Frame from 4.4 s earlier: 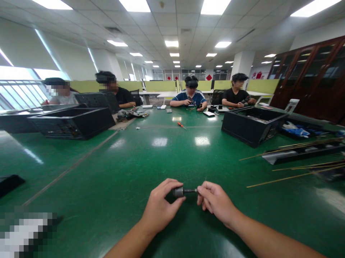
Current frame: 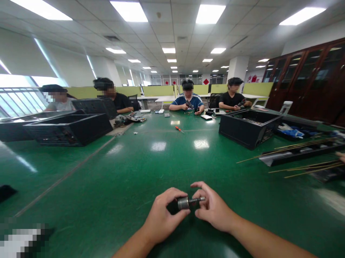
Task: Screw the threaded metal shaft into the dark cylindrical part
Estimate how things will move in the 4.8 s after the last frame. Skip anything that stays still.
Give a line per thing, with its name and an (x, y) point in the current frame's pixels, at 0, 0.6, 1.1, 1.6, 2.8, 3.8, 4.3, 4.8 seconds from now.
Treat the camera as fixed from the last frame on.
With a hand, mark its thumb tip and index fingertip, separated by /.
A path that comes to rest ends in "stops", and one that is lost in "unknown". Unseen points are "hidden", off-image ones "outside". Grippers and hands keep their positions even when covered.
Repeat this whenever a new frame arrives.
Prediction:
right hand: (197, 215)/(191, 189) (190, 209)/(191, 204) (190, 200)/(192, 203) (190, 200)/(192, 203) (191, 199)/(192, 200) stops

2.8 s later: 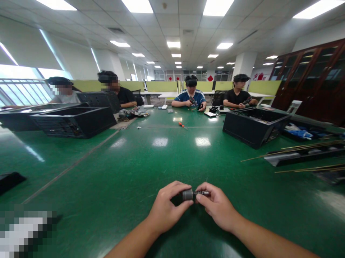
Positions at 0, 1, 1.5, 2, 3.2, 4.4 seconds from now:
dark cylindrical part with metal shaft: (188, 195) (187, 194) (187, 193) (185, 193) (184, 191) (126, 179)
left hand: (191, 201)/(192, 190) (190, 200)/(192, 188) (189, 199)/(191, 188) (188, 198)/(189, 187) (186, 196)/(188, 185) (131, 177)/(131, 172)
right hand: (195, 194)/(196, 195) (196, 194)/(196, 195) (196, 193)/(197, 195) (196, 193)/(197, 195) (198, 188)/(199, 194) (203, 183)/(203, 204)

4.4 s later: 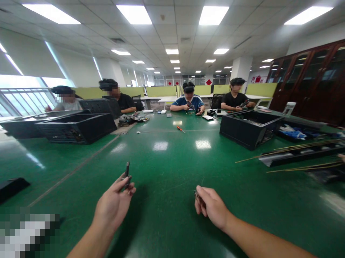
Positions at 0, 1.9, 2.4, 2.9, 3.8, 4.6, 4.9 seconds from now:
dark cylindrical part with metal shaft: (126, 182) hidden hidden (123, 195) (179, 204) stops
small metal coil spring: (197, 195) hidden hidden hidden (189, 204) stops
right hand: (196, 184)/(197, 204) (183, 221)/(176, 224) (184, 223)/(177, 225) (187, 210)/(182, 202) (188, 212)/(185, 202) (189, 208)/(187, 207) (190, 210)/(188, 206)

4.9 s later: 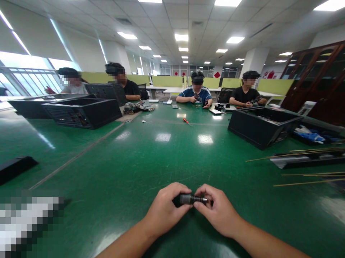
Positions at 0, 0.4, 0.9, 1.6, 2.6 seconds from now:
dark cylindrical part with metal shaft: (186, 199) (186, 198) (185, 198) (183, 196) (181, 194)
left hand: (190, 204)/(192, 195) (189, 203)/(191, 194) (188, 203)/(190, 194) (186, 202)/(188, 192) (184, 199)/(185, 189)
right hand: (197, 205)/(195, 201) (196, 204)/(195, 200) (196, 203)/(195, 201) (197, 200)/(197, 200) (198, 197)/(198, 194)

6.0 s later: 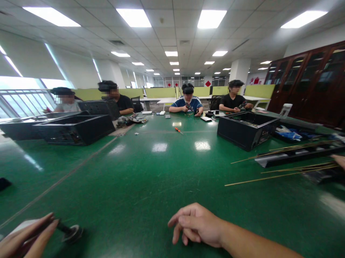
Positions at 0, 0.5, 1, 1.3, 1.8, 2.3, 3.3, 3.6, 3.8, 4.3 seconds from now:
dark cylindrical part with metal shaft: hidden hidden (104, 209) (178, 200) (174, 209) (174, 211) (172, 210) (171, 208) (170, 207) (170, 205)
small metal coil spring: hidden hidden hidden (183, 197) (184, 209) (185, 209) (185, 208) (187, 206) (187, 206) (189, 204)
right hand: (178, 219)/(169, 229) (176, 222)/(168, 231) (176, 231)/(167, 219) (195, 214)/(185, 188) (182, 220)/(179, 204) (181, 214)/(180, 212) (181, 213)/(183, 212) (182, 211)/(185, 211) (183, 211)/(185, 208) (184, 209)/(186, 205)

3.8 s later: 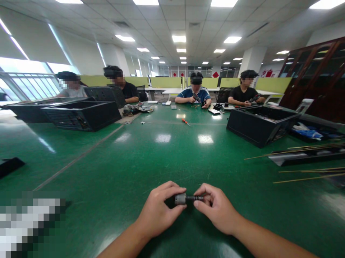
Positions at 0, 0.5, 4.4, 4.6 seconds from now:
right hand: (194, 203)/(196, 201) (196, 202)/(197, 198) (191, 254)/(178, 236) (191, 241)/(181, 225)

